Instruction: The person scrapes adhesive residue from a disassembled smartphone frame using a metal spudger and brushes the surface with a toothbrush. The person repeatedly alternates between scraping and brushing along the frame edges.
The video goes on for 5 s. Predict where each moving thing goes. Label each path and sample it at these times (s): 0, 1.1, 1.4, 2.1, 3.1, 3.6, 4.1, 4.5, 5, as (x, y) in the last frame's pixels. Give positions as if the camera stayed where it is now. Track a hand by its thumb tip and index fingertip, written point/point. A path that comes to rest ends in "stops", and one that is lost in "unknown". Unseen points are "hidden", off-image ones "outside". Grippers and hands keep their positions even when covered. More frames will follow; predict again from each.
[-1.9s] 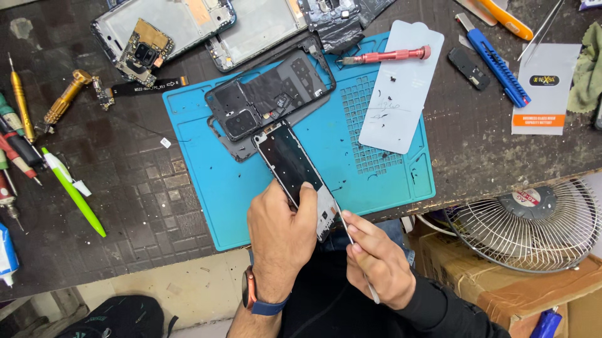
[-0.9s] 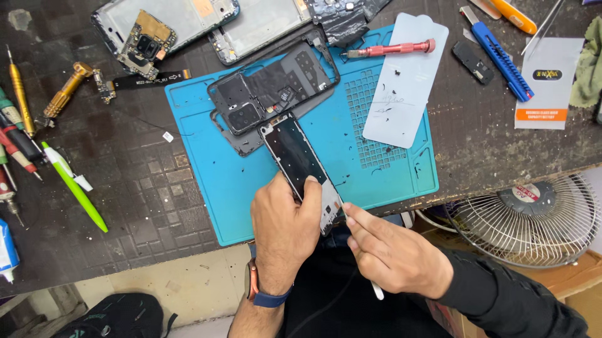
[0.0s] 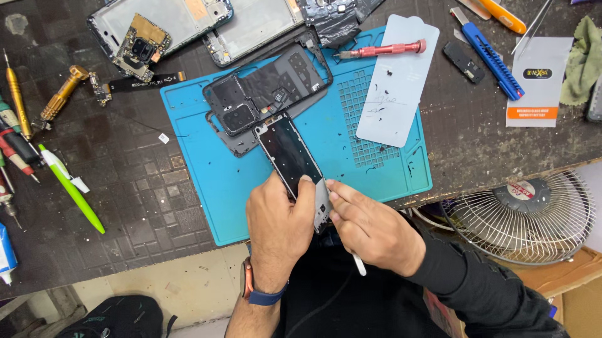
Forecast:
metal tweezers (spudger): (343, 225) (350, 229) (344, 215) (375, 245) (362, 251) (358, 245) (364, 248) (361, 238) (434, 223)
right hand: (334, 215)/(347, 223) (335, 208)/(344, 215) (331, 204)/(336, 204) (350, 227)/(363, 226) (342, 218)/(353, 227) (340, 215)/(343, 218) (339, 209)/(347, 217) (337, 210)/(341, 212) (397, 210)/(390, 203)

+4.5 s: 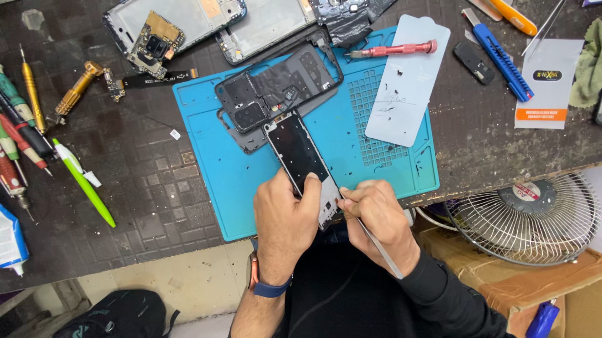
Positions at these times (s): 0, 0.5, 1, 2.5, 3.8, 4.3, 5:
metal tweezers (spudger): (370, 235) (443, 221) (403, 244) (348, 196) (406, 213) (376, 239) (372, 238)
left hand: (310, 173)/(307, 190) (309, 175)/(307, 189) (308, 176)/(306, 190) (313, 185)/(310, 182) (310, 173)/(308, 179) (308, 172)/(305, 183) (308, 168)/(307, 177)
right hand: (345, 207)/(350, 209) (406, 207)/(399, 201) (366, 218)/(375, 215) (342, 198)/(352, 189) (376, 204)/(384, 198) (359, 223)/(373, 231) (354, 219)/(369, 228)

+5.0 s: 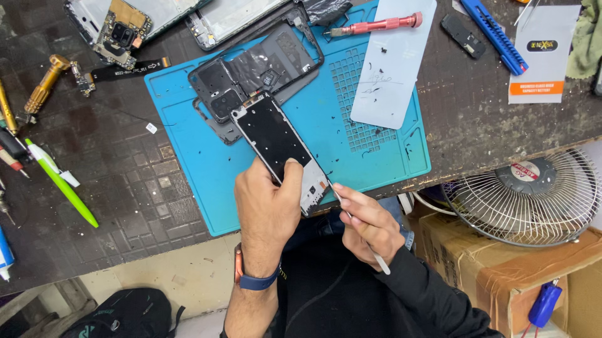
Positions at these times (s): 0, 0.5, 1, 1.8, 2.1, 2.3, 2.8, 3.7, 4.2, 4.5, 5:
metal tweezers (spudger): (359, 228) (363, 225) (361, 224) (403, 191) (392, 161) (399, 159) (397, 161) (390, 153) (395, 159) (392, 158) (386, 179)
left hand: (290, 159)/(290, 168) (288, 158)/(287, 165) (287, 159)/(288, 169) (305, 173)/(294, 170) (300, 168)/(292, 167) stops
right hand: (341, 210)/(356, 217) (340, 211)/(358, 216) (339, 205)/(356, 213) (380, 188)/(380, 180) (371, 161)/(368, 157) (376, 158)/(375, 153) (374, 159)/(376, 152) (372, 170)/(374, 152) (366, 164)/(374, 155) (363, 163)/(373, 155) (354, 172)/(360, 167)

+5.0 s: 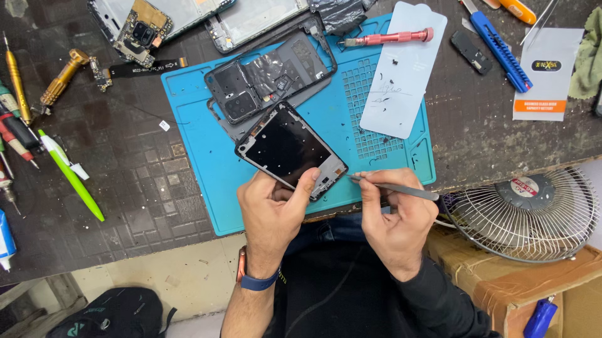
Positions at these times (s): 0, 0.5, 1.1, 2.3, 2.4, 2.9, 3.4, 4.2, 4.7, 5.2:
black and silver smartphone frame: (292, 151) (290, 151) (289, 157) (303, 178) (303, 175) (302, 170) (304, 167) (304, 165) (299, 164) (241, 176)
metal tweezers (spudger): (394, 187) (362, 201) (390, 191) (460, 163) (454, 168) (426, 167) (376, 183) (313, 222) (408, 189) outside
left hand: (314, 173)/(303, 174) (313, 170)/(302, 171) (314, 173)/(305, 179) (297, 184)/(279, 170) (297, 184)/(276, 170) (296, 180)/(273, 160) (292, 176)/(280, 156) (281, 163)/(279, 149) (279, 168)/(278, 155) (211, 181)/(193, 158)
right hand: (363, 179)/(369, 175) (337, 200)/(340, 195) (357, 194)/(364, 186) (425, 162)/(416, 156) (421, 166)/(421, 159) (398, 167)/(403, 161) (354, 184)/(356, 178) (294, 218)/(293, 211) (395, 186)/(377, 192) (555, 57)/(585, 45)

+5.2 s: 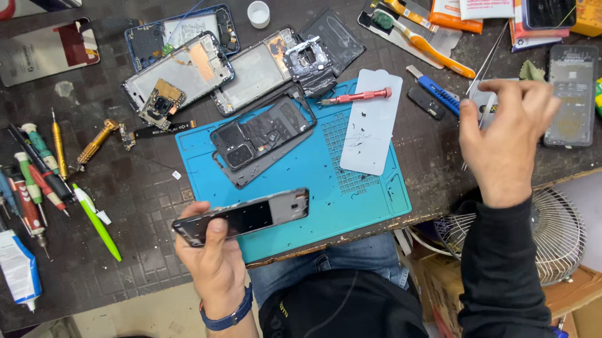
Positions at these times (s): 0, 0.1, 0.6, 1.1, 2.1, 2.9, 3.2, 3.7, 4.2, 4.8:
black and silver smartphone frame: (242, 218) (225, 235) (252, 229) (260, 226) (284, 238) (288, 240) (247, 221) (252, 224) (251, 223) (255, 219)
metal tweezers (spudger): (480, 131) (456, 136) stops
orange and white toothbrush: (422, 44) (415, 53) (439, 46) (351, 257) (333, 218) (338, 219) (381, 295) (376, 264) (364, 262) (374, 291)
left hand: (217, 222)/(204, 206) (196, 240)/(185, 219) (240, 216)/(242, 193) (255, 209)/(264, 190) (282, 215)/(292, 211) (288, 216)/(297, 207) (233, 198)/(249, 179) (240, 207)/(261, 187) (240, 210)/(256, 191) (219, 212)/(242, 174)
right hand: (468, 110)/(485, 101) (446, 90)/(456, 79) (448, 59)/(455, 52) (355, 261)/(336, 239) (347, 247)/(329, 217) (349, 246)/(334, 217) (391, 309)/(372, 284) (357, 279)/(346, 265) (361, 279)/(344, 258) (377, 291)/(382, 263)

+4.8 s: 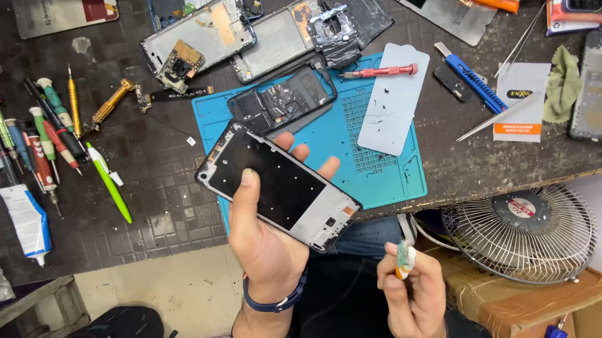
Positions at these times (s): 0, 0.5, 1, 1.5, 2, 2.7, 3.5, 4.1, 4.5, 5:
black and silver smartphone frame: (278, 186) (268, 188) (278, 200) (312, 201) (299, 215) (377, 248) (316, 185) (306, 196) (305, 196) (300, 200)
orange and white toothbrush: (403, 269) (358, 283) (370, 268) (350, 252) (412, 230) (429, 190) (376, 273) (376, 311) (351, 308) (341, 313)
left hand: (242, 173)/(268, 137) (183, 195)/(250, 142) (187, 220)/(276, 155) (237, 224)/(317, 169) (205, 218)/(279, 167) (370, 246)/(415, 215) (264, 162)/(347, 133) (246, 180)/(331, 133) (258, 192)/(321, 135) (245, 194)/(311, 132)
right hand: (392, 274)/(400, 246) (367, 293)/(341, 269) (366, 279)/(349, 250) (356, 275)/(330, 251) (401, 258)/(389, 222) (418, 200)/(405, 187) (386, 284)/(354, 259) (356, 293)/(361, 268) (368, 295)/(354, 266) (360, 294)/(354, 267)

